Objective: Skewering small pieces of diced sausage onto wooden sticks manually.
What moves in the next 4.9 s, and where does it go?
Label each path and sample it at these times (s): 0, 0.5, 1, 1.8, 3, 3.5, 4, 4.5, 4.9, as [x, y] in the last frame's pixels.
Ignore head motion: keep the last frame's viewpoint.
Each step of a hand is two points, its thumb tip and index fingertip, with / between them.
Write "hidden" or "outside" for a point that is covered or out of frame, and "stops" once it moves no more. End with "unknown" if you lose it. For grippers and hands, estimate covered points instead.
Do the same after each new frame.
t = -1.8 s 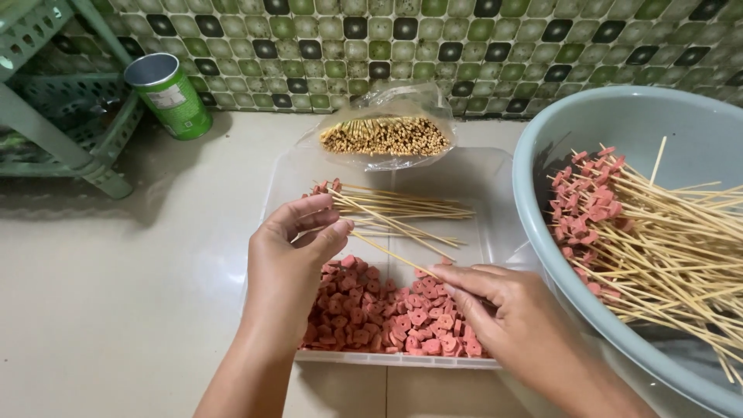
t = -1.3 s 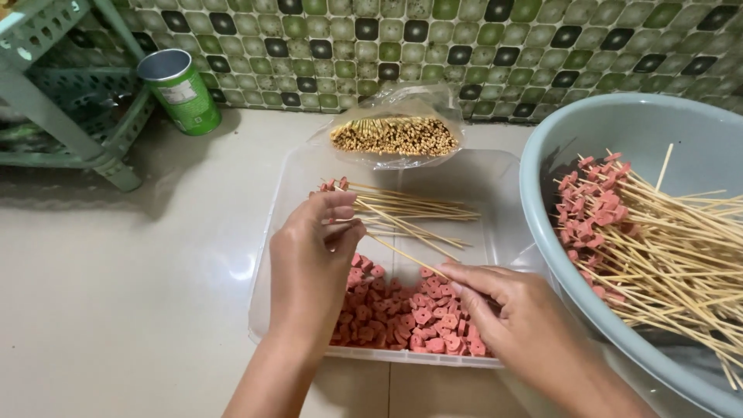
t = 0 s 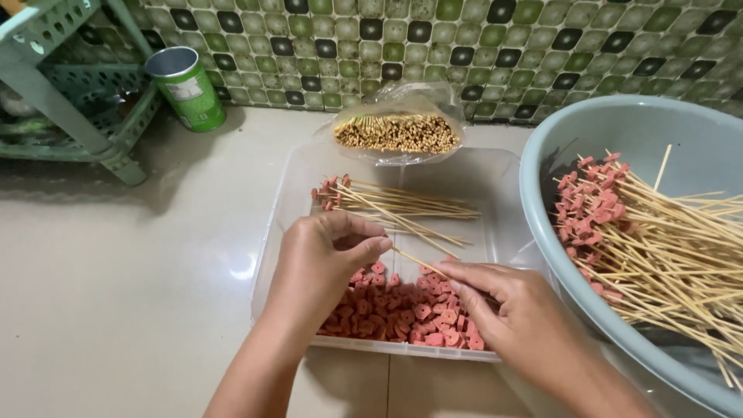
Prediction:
wooden skewer: hidden hidden hidden hidden hidden hidden [402, 130] [334, 163] [341, 174]
left hand: [383, 247]/[382, 237] [375, 231]/[357, 199] [383, 237]/[364, 213] [371, 239]/[386, 239] [395, 147]/[393, 151] [396, 150]/[400, 159] [389, 139]/[395, 131] [240, 174]/[240, 174] [227, 184]/[229, 183]
right hand: [466, 295]/[445, 269] [470, 296]/[448, 268] [466, 296]/[445, 269] [467, 288]/[443, 262] [468, 285]/[448, 262] [469, 287]/[453, 271] [472, 290]/[458, 275] [466, 292]/[443, 272] [466, 288]/[454, 246]

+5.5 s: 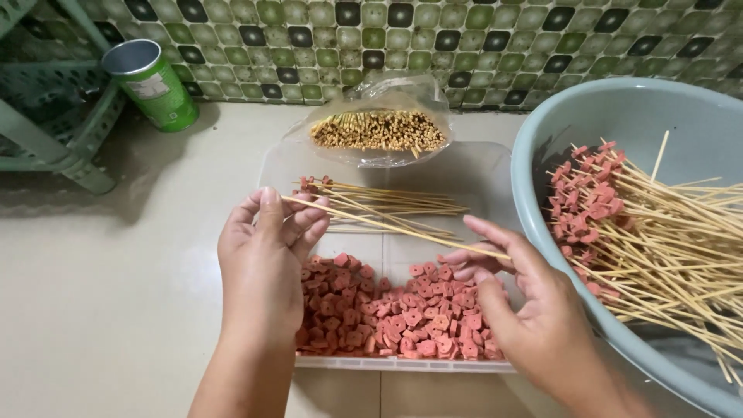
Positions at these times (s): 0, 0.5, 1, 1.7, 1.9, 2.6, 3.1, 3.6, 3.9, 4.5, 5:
wooden skewer: [392, 228] [407, 249] [421, 242] [414, 239] [415, 240] [403, 253] [397, 255] [396, 257] [399, 256] [399, 255] [385, 220]
left hand: [265, 192]/[279, 195] [327, 211]/[347, 209] [380, 309]/[393, 301] [344, 286]/[380, 258] [350, 297]/[374, 255] [337, 236]/[326, 187] [321, 228]/[302, 181] [328, 229]/[314, 171] [344, 224]/[327, 208] [336, 224]/[328, 211] [354, 234]/[356, 231]
right hand: [482, 288]/[468, 224] [461, 292]/[428, 261] [471, 285]/[441, 256] [469, 284]/[440, 257] [468, 284]/[438, 255] [462, 293]/[431, 265] [465, 297]/[429, 267] [461, 298]/[424, 271] [463, 295]/[428, 267] [460, 294]/[427, 267] [453, 287]/[434, 243]

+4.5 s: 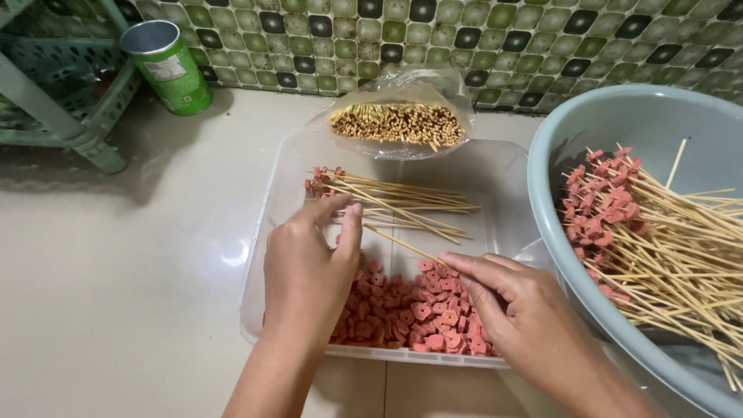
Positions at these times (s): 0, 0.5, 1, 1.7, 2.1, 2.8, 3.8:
wooden skewer: [414, 248] [400, 214] [379, 182] hidden hidden hidden hidden
left hand: [353, 214]/[345, 201] [368, 226]/[370, 223] [356, 164]/[346, 182] [417, 166]/[399, 170] [381, 130]/[384, 118] [452, 112]/[438, 123] [472, 310]/[457, 309]
right hand: [473, 290]/[441, 262] [467, 282]/[449, 238] [463, 285]/[449, 247] [468, 286]/[454, 262] [468, 289]/[454, 265] [467, 289]/[452, 266] [481, 283]/[462, 245]

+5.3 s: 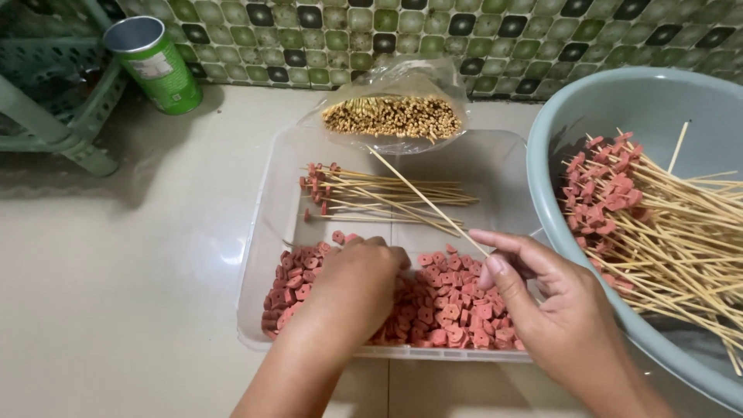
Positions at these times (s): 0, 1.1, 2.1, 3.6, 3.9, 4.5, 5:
wooden skewer: [446, 217] [445, 235] [422, 244] [425, 245] [396, 205] [378, 192] hidden
pink sausage piece: hidden [373, 242] [338, 191] hidden hidden hidden hidden
left hand: [383, 277]/[402, 267] [357, 244]/[380, 211] [336, 193]/[325, 175] [388, 238]/[395, 218] [337, 205]/[344, 211] [335, 168]/[335, 180] [338, 178]/[339, 175]
right hand: [493, 271]/[472, 238] [489, 280]/[465, 248] [487, 294]/[454, 258] [481, 288]/[452, 257] [475, 284]/[464, 233] [476, 288]/[461, 244] [474, 290]/[455, 253]

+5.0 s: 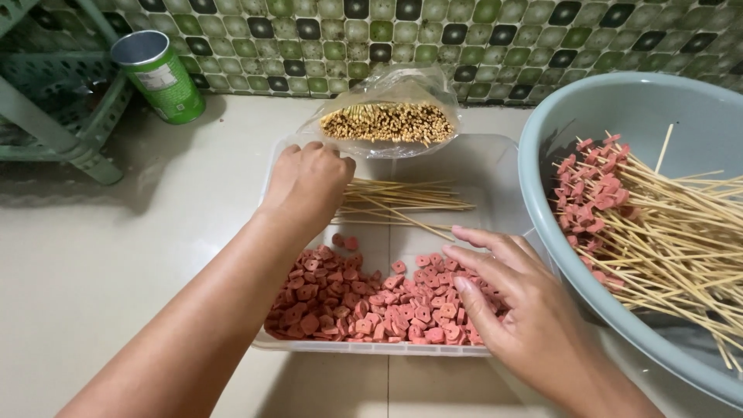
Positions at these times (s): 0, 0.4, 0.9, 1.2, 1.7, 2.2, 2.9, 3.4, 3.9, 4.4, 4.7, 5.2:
wooden skewer: hidden hidden hidden hidden [437, 191] [434, 211] [435, 214] [436, 218] [436, 218] [435, 219] [425, 225] [421, 227]
left hand: [333, 183]/[334, 181] [413, 147]/[383, 157] [382, 127]/[370, 136] [390, 131]/[392, 131] [481, 241]/[491, 220] [505, 303]/[497, 292] [404, 300]/[401, 257] [413, 316]/[418, 299] [411, 298]/[419, 293] [366, 192]/[369, 177] [337, 181]/[339, 165] [345, 179]/[333, 157]
right hand: [464, 287]/[445, 252] [461, 289]/[446, 258] [461, 293]/[443, 260] [459, 291]/[443, 261] [526, 210]/[476, 217] [470, 234]/[446, 218] [476, 256]/[456, 231] [477, 260]/[456, 233] [475, 263]/[454, 233] [470, 264]/[449, 223] [465, 268]/[439, 235] [463, 271]/[433, 236]

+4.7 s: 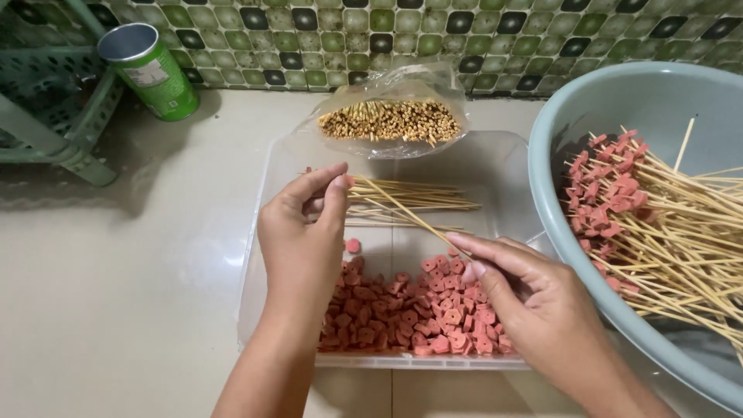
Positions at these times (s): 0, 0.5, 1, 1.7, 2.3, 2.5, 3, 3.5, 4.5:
wooden skewer: [435, 232] [431, 236] [436, 235] [438, 239] [436, 243] [424, 246] [371, 175] [386, 198] [388, 207]
pink sausage piece: [347, 181] [353, 181] [362, 179] [366, 182] hidden hidden hidden hidden hidden
left hand: [341, 186]/[344, 169] [350, 184]/[336, 161] [366, 187]/[357, 172] [371, 187]/[363, 174] [416, 232]/[408, 200] [400, 229]/[404, 226] [336, 173]/[339, 180] [363, 208]/[348, 193] [402, 126]/[388, 122]
right hand: [477, 277]/[450, 242] [474, 280]/[443, 243] [475, 276]/[446, 244] [473, 276]/[449, 242] [472, 279]/[441, 245] [471, 281]/[446, 244] [464, 288]/[451, 241] [465, 285]/[451, 212] [468, 291]/[467, 214]

